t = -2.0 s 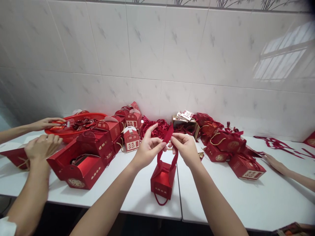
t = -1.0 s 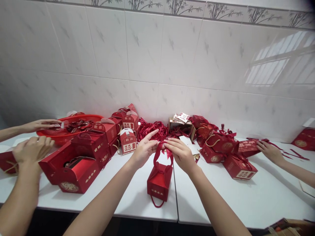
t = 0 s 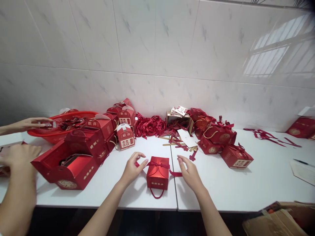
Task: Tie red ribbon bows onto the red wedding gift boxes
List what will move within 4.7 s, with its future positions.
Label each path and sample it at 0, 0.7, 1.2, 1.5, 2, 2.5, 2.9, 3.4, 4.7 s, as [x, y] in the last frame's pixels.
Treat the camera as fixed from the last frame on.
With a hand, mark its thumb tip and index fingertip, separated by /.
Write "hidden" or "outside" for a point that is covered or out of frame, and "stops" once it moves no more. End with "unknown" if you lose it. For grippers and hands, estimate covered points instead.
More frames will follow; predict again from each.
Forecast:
shiny red gift box with round gold emblem: [158, 173] [159, 173] [162, 183] [161, 186] [159, 182] [160, 174] [160, 174] [164, 176] [238, 149]
red satin ribbon: [160, 166] [159, 166] [161, 170] [164, 171] [164, 170] [161, 167] [162, 166] [164, 168] [241, 140]
left hand: [146, 160]/[145, 159] [148, 161]/[146, 164] [162, 166]/[163, 176] [158, 177]/[166, 174] [161, 173]/[167, 176] [150, 166]/[153, 167] [153, 164]/[151, 169] [153, 166]/[153, 168] [174, 182]/[173, 170]
right hand: [180, 160]/[178, 155] [173, 168]/[177, 169] [167, 169]/[166, 177] [164, 175]/[164, 183] [168, 176]/[169, 176] [175, 169]/[176, 169] [177, 168]/[178, 164] [180, 173]/[179, 166] unknown

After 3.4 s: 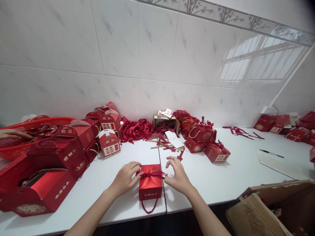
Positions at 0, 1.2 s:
shiny red gift box with round gold emblem: [151, 182] [217, 147]
red satin ribbon: [151, 174] [219, 138]
left hand: [140, 173]/[140, 175] [162, 186]/[161, 174]

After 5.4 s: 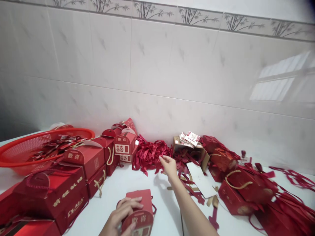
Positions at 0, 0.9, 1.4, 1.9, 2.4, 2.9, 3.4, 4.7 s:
red satin ribbon: [159, 164] outside outside outside outside outside outside outside
right hand: [160, 156]/[160, 157] outside outside unknown

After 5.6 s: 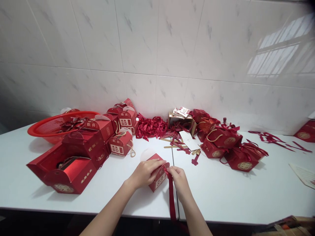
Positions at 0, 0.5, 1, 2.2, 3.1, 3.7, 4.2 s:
red gift box with double-happiness label: [157, 173] [157, 173] [156, 175] [154, 171] [155, 178] [156, 183] [156, 183]
red satin ribbon: [171, 193] [170, 190] [168, 186] [162, 182] [164, 180] stops
left hand: [157, 170]/[166, 163] [157, 168]/[166, 164] [158, 159]/[164, 157] [153, 163]/[145, 152] [147, 165]/[149, 156] [142, 164]/[146, 158] [146, 164]/[145, 171]
right hand: [167, 168]/[171, 176] [164, 165]/[165, 174] [163, 162]/[161, 161] [161, 156]/[162, 160] [153, 159]/[157, 166] [151, 165]/[155, 170] [154, 163]/[156, 169]

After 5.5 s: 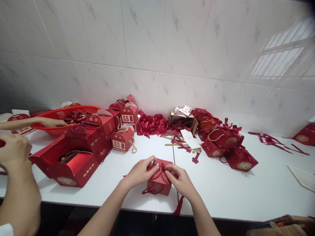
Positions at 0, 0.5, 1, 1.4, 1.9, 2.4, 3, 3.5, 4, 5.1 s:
red satin ribbon: [162, 169] [161, 168] [164, 167] [167, 173] [161, 164] [161, 164] [164, 162] [164, 162] [167, 139] [161, 165]
left hand: [158, 165]/[156, 168] [149, 165]/[142, 169] [145, 165]/[139, 172] [142, 173]/[145, 173] [144, 167]/[146, 163] [133, 162]/[133, 159] [136, 140]/[137, 138] [159, 134]/[159, 135] [166, 145]/[160, 136] [128, 168]/[131, 165]
right hand: [166, 170]/[163, 170] [176, 169]/[181, 173] [194, 173]/[195, 177] [182, 185]/[177, 183] [178, 175]/[179, 168] [190, 168]/[191, 169] [206, 149]/[207, 149] [179, 132]/[179, 133] [166, 141]/[162, 141] [194, 170]/[193, 171]

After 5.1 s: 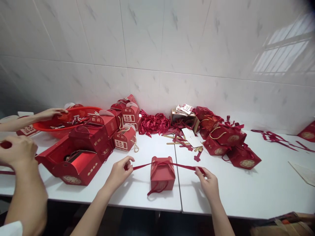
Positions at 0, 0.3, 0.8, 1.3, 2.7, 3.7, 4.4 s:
red gift box with double-happiness label: [162, 174] [163, 174] [164, 173] [164, 175] [168, 180] [168, 181] [168, 177]
red satin ribbon: [163, 163] [163, 165] [164, 164] [165, 167] [170, 169] [170, 169] [167, 169]
left hand: [130, 166]/[133, 164] [127, 169]/[129, 166] [159, 165]/[156, 160] [152, 162]/[150, 163] [162, 174]/[169, 165] [163, 171]/[164, 174] [162, 168]/[157, 172]
right hand: [196, 167]/[195, 169] [205, 168]/[205, 169] [176, 159]/[173, 157] [179, 168]/[182, 173] [171, 170]/[172, 170] [177, 168]/[176, 169] [183, 169]/[181, 168]

